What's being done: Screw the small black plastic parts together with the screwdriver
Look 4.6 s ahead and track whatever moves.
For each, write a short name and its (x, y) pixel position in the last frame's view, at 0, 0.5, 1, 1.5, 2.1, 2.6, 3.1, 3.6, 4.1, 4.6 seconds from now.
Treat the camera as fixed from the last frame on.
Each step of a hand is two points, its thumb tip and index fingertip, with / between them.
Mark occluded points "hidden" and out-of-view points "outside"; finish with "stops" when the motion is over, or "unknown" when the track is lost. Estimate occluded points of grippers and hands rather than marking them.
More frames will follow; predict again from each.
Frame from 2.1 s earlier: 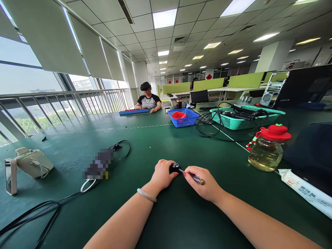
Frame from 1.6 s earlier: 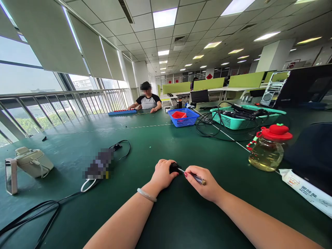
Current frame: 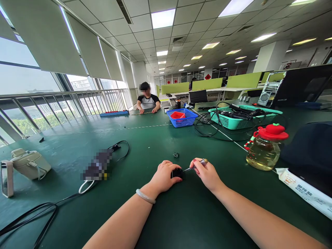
screwdriver: (197, 165) (199, 164) (198, 166) (199, 168) (197, 168) (192, 179) (188, 178) (189, 172) (198, 172) (193, 170)
right hand: (192, 160)/(192, 169) (196, 156)/(195, 166) (193, 159)/(194, 171) (194, 159)/(194, 172) (191, 161)/(192, 174) (187, 176)/(188, 186) (183, 177)/(184, 186) (183, 169)/(186, 181) (192, 167)/(191, 177) (187, 166)/(188, 176)

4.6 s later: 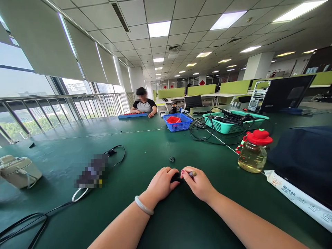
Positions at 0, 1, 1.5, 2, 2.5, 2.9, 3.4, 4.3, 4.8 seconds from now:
screwdriver: (188, 174) (191, 173) (187, 165) (183, 164) (185, 165) (186, 168) (192, 168) (194, 165) (195, 165)
black plastic housing: (176, 178) (175, 179) (175, 179) (171, 175) (168, 172) (169, 174) (170, 177) (145, 209) (82, 210)
small black plastic insert: (172, 160) (172, 160) (172, 160) (172, 160) (170, 168) (172, 171) hidden hidden hidden
left hand: (178, 183)/(179, 175) (168, 174)/(167, 173) (174, 173)/(173, 166) (170, 176)/(173, 171) (172, 174)/(168, 164) (173, 176)/(171, 165) (175, 176)/(175, 175) (150, 204)/(150, 204) (91, 204)/(91, 200)
right hand: (183, 170)/(183, 180) (187, 170)/(186, 175) (185, 166)/(183, 166) (183, 165)/(179, 164) (186, 162)/(183, 164) (187, 163)/(185, 169) (195, 157)/(192, 165) (199, 156)/(196, 163) (198, 156)/(195, 163)

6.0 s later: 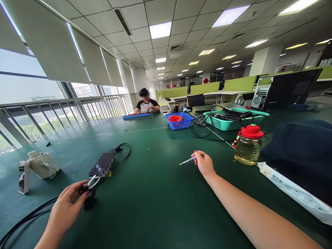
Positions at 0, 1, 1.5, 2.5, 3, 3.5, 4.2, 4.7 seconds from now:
small black plastic insert: hidden hidden hidden hidden hidden (89, 183) (77, 191) hidden

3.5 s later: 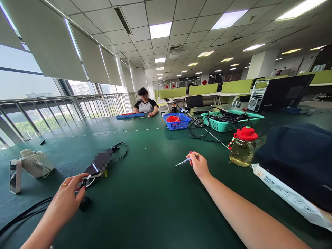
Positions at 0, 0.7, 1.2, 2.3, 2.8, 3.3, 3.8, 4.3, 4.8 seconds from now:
screwdriver: (187, 160) (187, 160) (188, 159) (187, 160) (187, 160) (187, 160) (186, 160) (188, 167) (185, 160)
black plastic housing: (85, 203) (85, 203) hidden (88, 195) (88, 196) (89, 197) (103, 186) (167, 165) (165, 167)
small black plastic insert: (84, 183) (71, 190) hidden hidden hidden hidden hidden hidden hidden
left hand: (86, 184)/(89, 174) (75, 189)/(74, 185) unknown

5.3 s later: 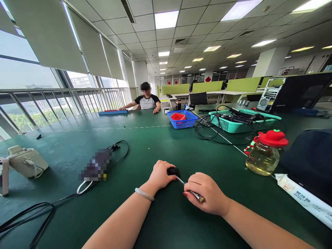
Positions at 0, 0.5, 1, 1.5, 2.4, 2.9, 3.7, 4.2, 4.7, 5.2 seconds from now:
screwdriver: (192, 191) (190, 192) (189, 198) (189, 198) (188, 197) (188, 197) (188, 198) (188, 196) (187, 193) (189, 186)
left hand: (177, 178)/(175, 169) (178, 178)/(175, 169) (177, 178)/(176, 169) (177, 178)/(176, 170) (177, 179)/(176, 170) (177, 178)/(176, 170) (177, 178)/(176, 170) (176, 178)/(175, 169) (176, 178)/(175, 168) (174, 172)/(175, 166)
right hand: (185, 191)/(188, 195) (183, 192)/(186, 194) (184, 199)/(187, 198) (184, 199)/(187, 199) (183, 200)/(187, 199) (183, 199)/(186, 199) (183, 198)/(186, 198) (182, 198)/(185, 198) (183, 193)/(185, 195) (184, 187)/(185, 189)

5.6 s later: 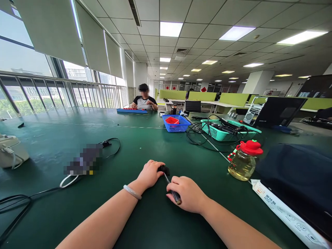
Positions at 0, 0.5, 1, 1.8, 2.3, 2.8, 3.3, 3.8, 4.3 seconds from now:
screwdriver: (173, 191) (173, 190) (174, 190) (175, 185) (177, 181) (181, 172) (185, 169) (184, 171) (181, 172)
small black plastic insert: hidden hidden hidden (164, 166) (168, 164) (176, 160) stops
right hand: (169, 195)/(169, 194) (169, 193)/(169, 192) (169, 191)/(169, 192) (171, 183)/(170, 187) (174, 178)/(172, 181) (178, 172)/(175, 171) (182, 164)/(179, 169) (180, 166)/(178, 172) (176, 168)/(175, 174)

